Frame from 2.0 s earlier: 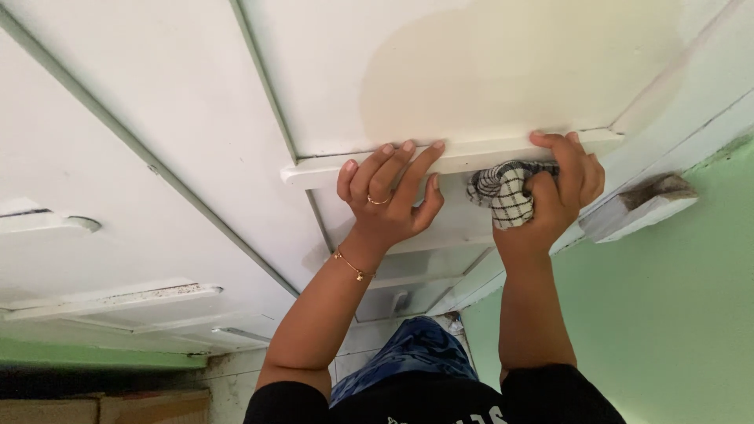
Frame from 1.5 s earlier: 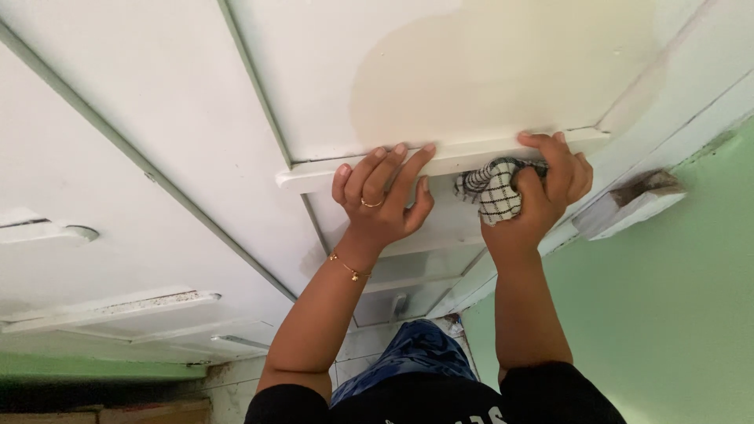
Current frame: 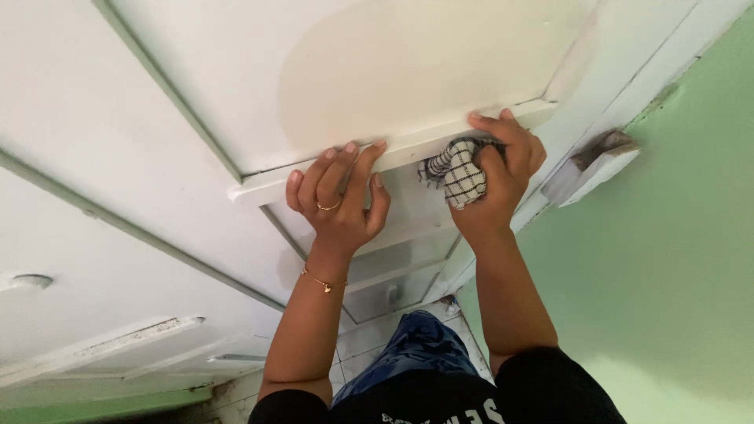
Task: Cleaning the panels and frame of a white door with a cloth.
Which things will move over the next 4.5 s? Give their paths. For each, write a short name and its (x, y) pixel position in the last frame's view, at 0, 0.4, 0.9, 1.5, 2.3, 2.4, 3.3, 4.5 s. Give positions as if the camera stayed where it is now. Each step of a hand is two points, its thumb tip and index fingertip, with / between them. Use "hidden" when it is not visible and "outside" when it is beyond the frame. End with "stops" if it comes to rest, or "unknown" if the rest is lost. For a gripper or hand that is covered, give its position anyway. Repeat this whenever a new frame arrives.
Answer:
right hand: (461, 151)/(469, 164) (448, 159)/(472, 169) (461, 151)/(475, 166) (458, 153)/(475, 162) (442, 164)/(465, 159) (444, 160)/(465, 158) (450, 153)/(469, 154) (459, 142)/(472, 120)

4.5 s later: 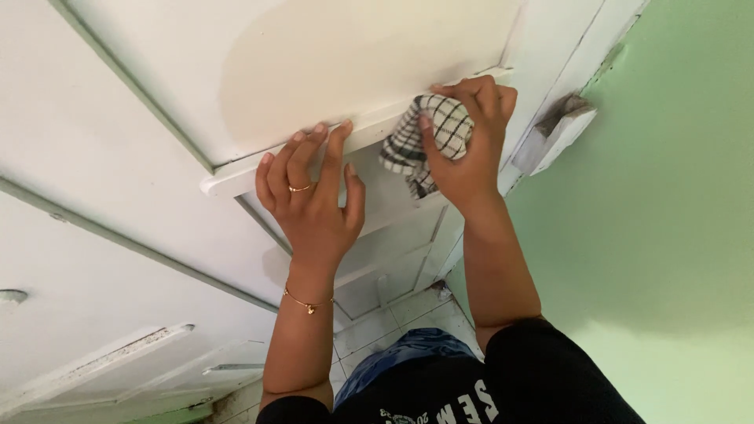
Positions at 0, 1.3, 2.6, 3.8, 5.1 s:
black and white checkered cloth: (429, 138) (451, 128) (457, 127) (389, 153) (491, 114)
right hand: (422, 118)/(431, 93) (438, 106)/(463, 99) (446, 118)/(465, 105) (391, 153)/(386, 118) (479, 103)/(500, 85)

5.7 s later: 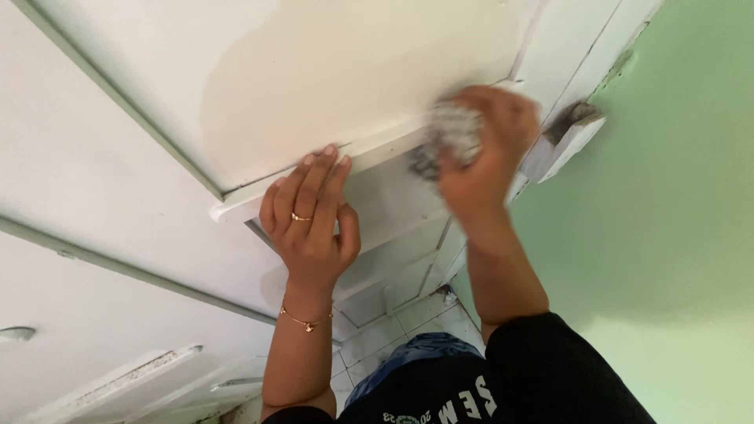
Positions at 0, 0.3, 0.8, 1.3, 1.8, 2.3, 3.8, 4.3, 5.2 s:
black and white checkered cloth: (449, 137) (488, 126) (451, 92) (487, 86) (441, 123) (398, 166) (394, 203) (467, 166) (458, 175)
left hand: (331, 197)/(347, 162) (332, 197)/(351, 164) (329, 196)/(350, 164) (330, 194)/(359, 167) (328, 195)/(351, 168) (337, 191)/(352, 175) (340, 200)/(338, 187) (335, 200)/(340, 190) (344, 203)/(341, 193)
right hand: (438, 135)/(454, 102) (473, 112)/(493, 93) (451, 95)/(466, 55) (458, 86)/(500, 66) (436, 107)/(471, 94) (388, 167)/(411, 157) (379, 209)/(400, 204) (445, 163)/(478, 168) (438, 171)/(473, 172)

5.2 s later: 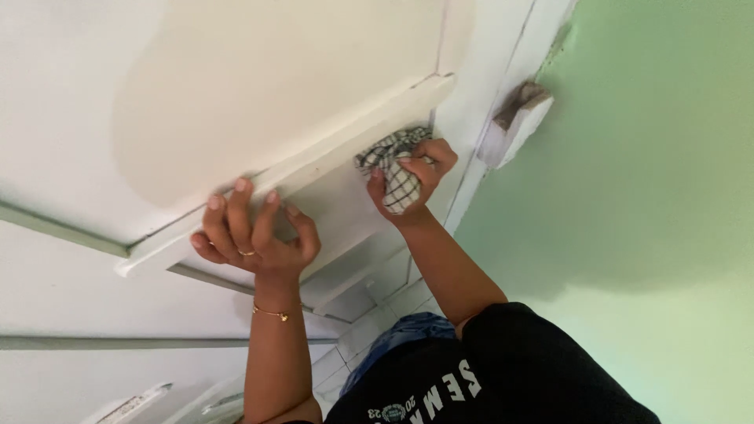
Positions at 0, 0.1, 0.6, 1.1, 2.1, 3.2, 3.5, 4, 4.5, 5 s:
black and white checkered cloth: (395, 167) (394, 171) (425, 158) (375, 102) (395, 136) (385, 161) (387, 162) (382, 165) (369, 169) (377, 167)
left hand: (284, 207)/(274, 199) (281, 206)/(273, 197) (275, 205)/(262, 187) (283, 206)/(259, 170) (275, 207)/(248, 169) (273, 207)/(252, 175) stops
right hand: (376, 165)/(407, 163) (376, 167)/(403, 164) (385, 158)/(409, 148) (355, 117)/(372, 101) (375, 147)/(395, 138) (375, 159)/(387, 146) (375, 159)/(387, 147) (373, 166)/(383, 154) (365, 175)/(370, 158) (369, 170)/(377, 154)

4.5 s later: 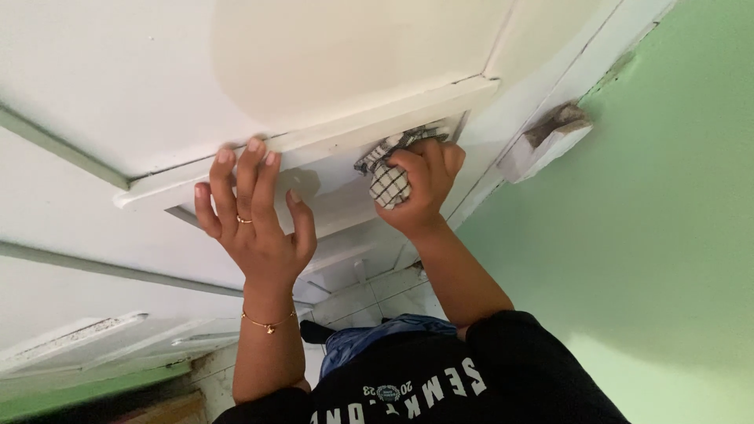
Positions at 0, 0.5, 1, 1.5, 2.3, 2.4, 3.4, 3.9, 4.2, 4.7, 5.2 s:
black and white checkered cloth: (392, 168) (401, 168) (413, 163) (481, 157) (429, 171) (453, 159) (474, 157) (473, 165) (468, 174) (488, 160) (465, 161)
left hand: (286, 194)/(270, 156) (281, 198)/(269, 162) (277, 199)/(264, 163) (278, 200)/(265, 164) (278, 199)/(259, 165) (277, 199)/(261, 163) (279, 197)/(266, 165) (288, 195)/(269, 171) (285, 192)/(266, 175) (283, 192)/(267, 179) (289, 199)/(274, 168)
right hand: (385, 173)/(397, 158) (391, 169)/(405, 156) (395, 168)/(412, 151) (457, 162)/(485, 148) (427, 166)/(450, 155) (434, 166)/(455, 152) (455, 157)/(482, 138) (453, 159)/(482, 147) (457, 165)/(483, 154) (477, 151)/(507, 141) (455, 149)/(481, 140)

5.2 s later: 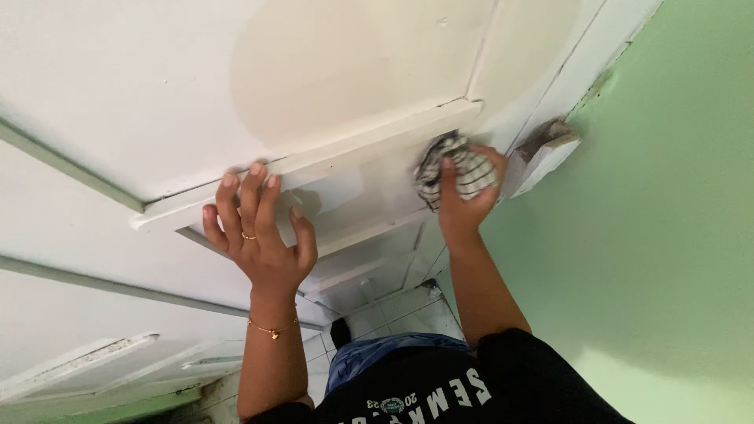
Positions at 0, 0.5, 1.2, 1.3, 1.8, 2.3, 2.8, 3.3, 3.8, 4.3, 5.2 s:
black and white checkered cloth: (455, 171) (429, 178) (452, 172) (434, 179) (426, 182) (412, 189) (438, 176) (411, 123) (395, 132) (370, 138) (294, 155)
right hand: (444, 160)/(469, 151) (425, 169)/(445, 159) (442, 162)/(466, 153) (426, 171)/(448, 161) (420, 173)/(441, 161) (407, 182)/(424, 169) (425, 173)/(447, 158) (387, 151)/(404, 133) (376, 135)/(394, 118) (352, 135)/(372, 117) (277, 144)/(287, 128)

